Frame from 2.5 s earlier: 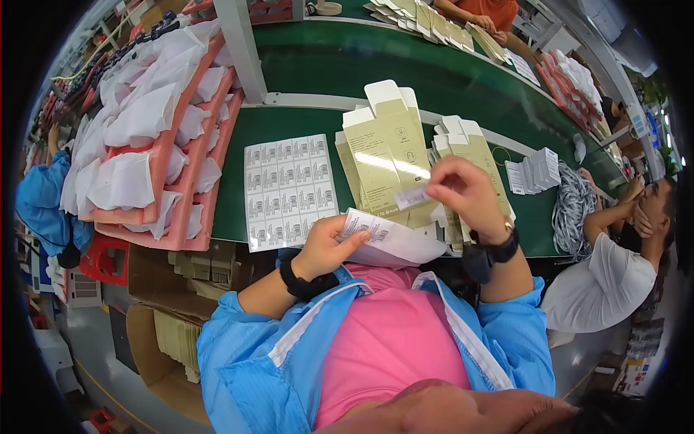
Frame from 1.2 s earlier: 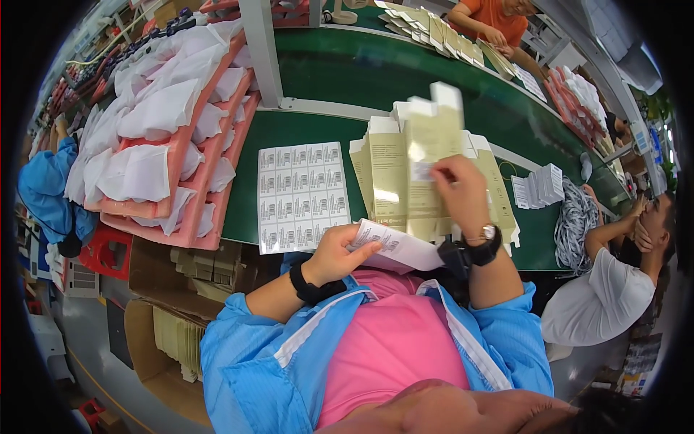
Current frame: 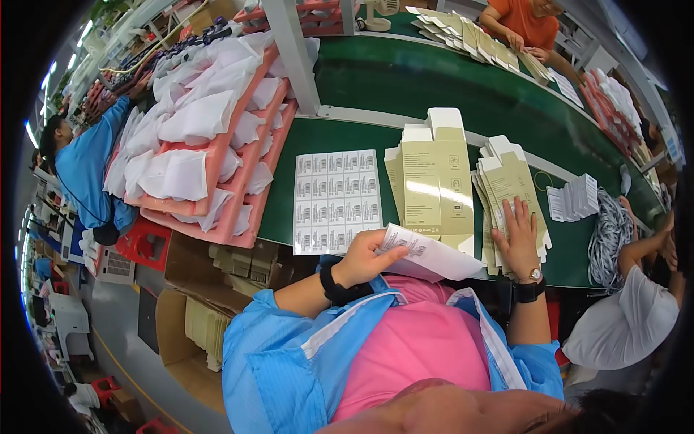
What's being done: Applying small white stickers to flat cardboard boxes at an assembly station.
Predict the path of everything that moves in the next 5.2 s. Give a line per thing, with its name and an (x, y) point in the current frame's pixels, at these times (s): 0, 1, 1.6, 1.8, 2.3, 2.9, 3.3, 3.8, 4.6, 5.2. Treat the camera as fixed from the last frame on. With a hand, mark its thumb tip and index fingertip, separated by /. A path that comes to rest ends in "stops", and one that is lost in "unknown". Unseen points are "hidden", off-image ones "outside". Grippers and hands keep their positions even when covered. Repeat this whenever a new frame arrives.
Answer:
flat olive cardboard box: (438, 182) (438, 182) (438, 182) (438, 182) (438, 182) (519, 178) (514, 196) stops
small white barcode sticker: hidden (418, 245) (423, 195) (422, 191) (420, 192) (508, 191) (511, 202) stops
small white barcode sticker: hidden hidden (403, 237) (406, 238) (406, 240) (401, 241) (400, 241) (401, 241) (428, 225) (423, 192)
right hand: (496, 231)/(506, 202) (428, 243)/(428, 234) (435, 192)/(439, 188) (433, 188)/(437, 185) (432, 189)/(437, 186) (518, 195)/(522, 188) (510, 206)/(518, 191) (414, 243)/(409, 232) (443, 227)/(447, 222) (434, 184)/(436, 183)

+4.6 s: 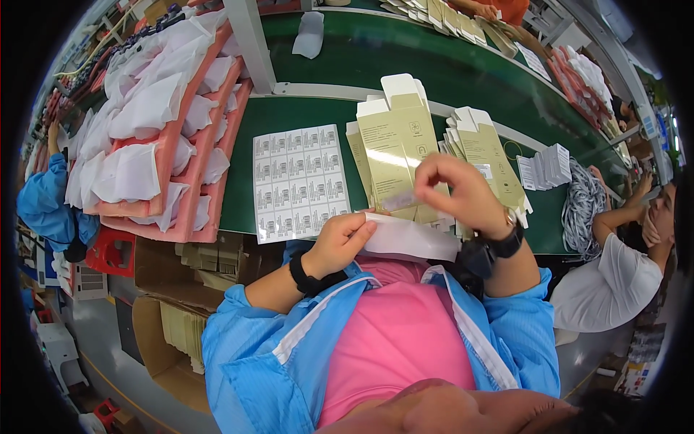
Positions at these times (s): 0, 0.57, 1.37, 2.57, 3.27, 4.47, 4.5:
white sticker backing sheet: (410, 238) (402, 239) (398, 242) (421, 241) (420, 239) (473, 131) (482, 112)
flat olive cardboard box: (400, 146) (400, 146) (424, 145) (494, 172) hidden (500, 173) (500, 173)
small white barcode sticker: (400, 201) (390, 166) (406, 156) (482, 180) hidden hidden hidden
left hand: (370, 226)/(376, 228) (375, 229)/(381, 229) (373, 234)/(379, 231) (358, 231)/(367, 230) (354, 236)/(362, 232) (297, 229)/(288, 189) (298, 228)/(284, 190)
right hand: (416, 202)/(420, 197) (401, 157)/(403, 156) (421, 158)/(422, 153) (478, 200)/(480, 178) unknown

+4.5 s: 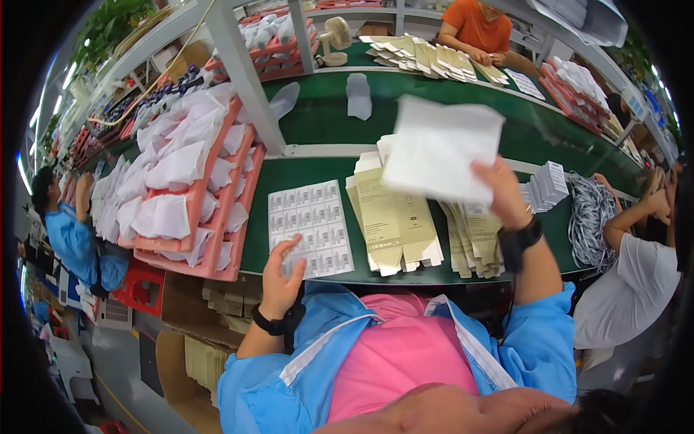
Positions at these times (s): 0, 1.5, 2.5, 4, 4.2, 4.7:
white sticker backing sheet: (445, 150) (494, 125) stops
sheet of barcode stickers: (310, 229) (408, 224) (367, 260) (367, 272) (364, 273) (396, 287)
small white barcode sticker: hidden hidden (427, 252) (412, 264) (429, 271) (380, 206)
left hand: (304, 267)/(293, 236) (343, 258)/(333, 210) (326, 252)/(327, 248) (332, 255)/(334, 255) (323, 253)/(326, 253) (362, 268)/(364, 264)
right hand: (474, 167)/(465, 156) (440, 238)/(430, 209) (434, 247)/(425, 236) (421, 267)/(420, 260) (447, 266)/(448, 262) (398, 196)/(397, 192)

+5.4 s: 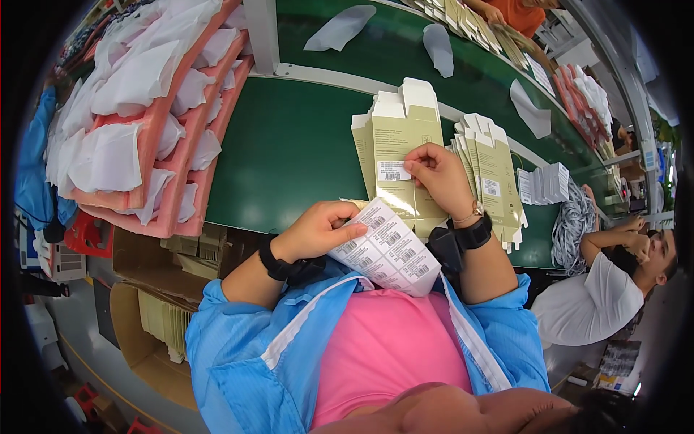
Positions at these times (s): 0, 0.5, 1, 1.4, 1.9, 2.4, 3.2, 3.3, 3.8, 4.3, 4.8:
sheet of barcode stickers: (386, 247) (385, 253) (389, 236) (383, 230) (379, 228) (382, 230) (382, 229) (385, 231) (383, 235) (386, 234) (380, 235)
flat olive cardboard box: (409, 155) (443, 159) (493, 181) (501, 181) stops
small white barcode sticker: (394, 170) (432, 160) (484, 193) (493, 187) stops
left hand: (366, 229)/(365, 230) (358, 234)/(355, 230) (358, 224)/(365, 221) (350, 220)/(355, 216) (351, 218)/(357, 215) (350, 218)/(357, 215) (351, 218)/(357, 215) (348, 218)/(354, 214) (343, 218)/(347, 216) unknown
right hand: (407, 165)/(407, 163) (444, 162)/(444, 157) (487, 200)/(492, 177) (429, 241)/(423, 224) (426, 238)/(422, 228) (435, 236)/(430, 224) (439, 237)/(436, 227) (438, 238)/(435, 229) (428, 243)/(424, 231) (430, 240)/(427, 228) (462, 224)/(477, 186)

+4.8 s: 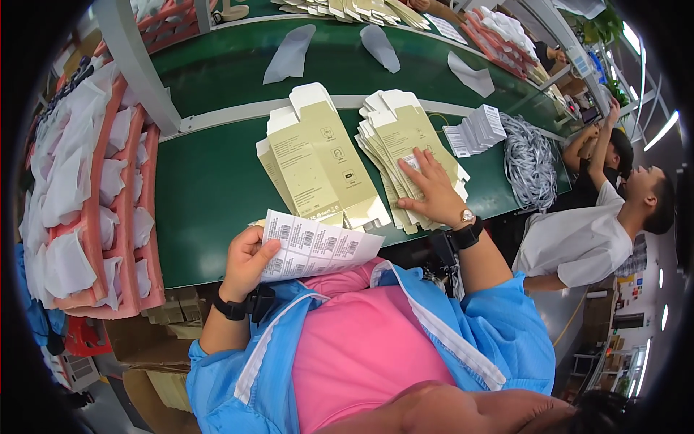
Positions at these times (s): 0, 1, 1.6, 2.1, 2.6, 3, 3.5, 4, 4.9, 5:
flat olive cardboard box: (322, 164) (322, 164) (322, 164) (322, 164) (322, 164) (343, 150) (417, 155) (416, 154) (408, 154) (408, 154)
small white barcode sticker: hidden (349, 243) (342, 240) (314, 171) (307, 176) (336, 155) (410, 164) (408, 164) stops
right hand: (400, 204)/(402, 162) (372, 236)/(355, 217) (356, 236)/(347, 229) (339, 161)/(340, 156) (323, 164)/(323, 162) (354, 151)/(355, 144) (418, 173)/(420, 148) (417, 181)/(413, 159) (325, 221)/(319, 219) (327, 221)/(325, 220)

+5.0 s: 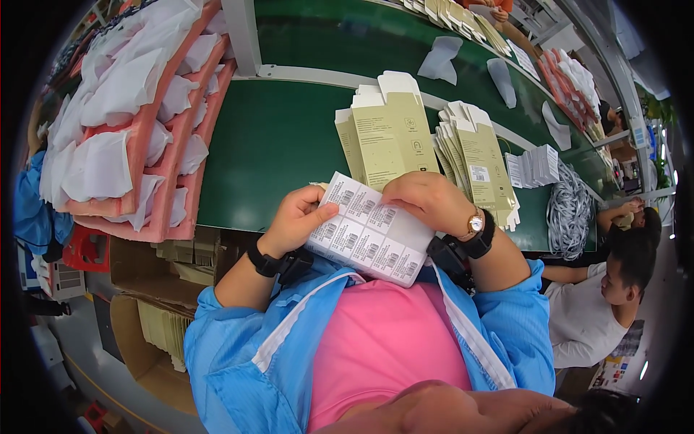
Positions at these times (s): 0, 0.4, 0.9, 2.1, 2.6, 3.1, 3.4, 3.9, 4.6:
flat olive cardboard box: (395, 140) (395, 140) (395, 140) (480, 165) (481, 165) stops
small white barcode sticker: (383, 215) (408, 156) (380, 155) (474, 175) (469, 177) (482, 175) stops
small white barcode sticker: hidden (365, 207) (365, 208) (362, 209) (362, 208) (366, 209) (366, 209) (365, 207) (383, 154)
right hand: (392, 205)/(390, 203) (427, 158)/(428, 149) (392, 146)/(394, 144) (473, 184)/(479, 164) (472, 190)/(475, 168) (433, 198)/(426, 164) (375, 200)/(361, 186) (375, 196)/(370, 192) (396, 148)/(398, 145)

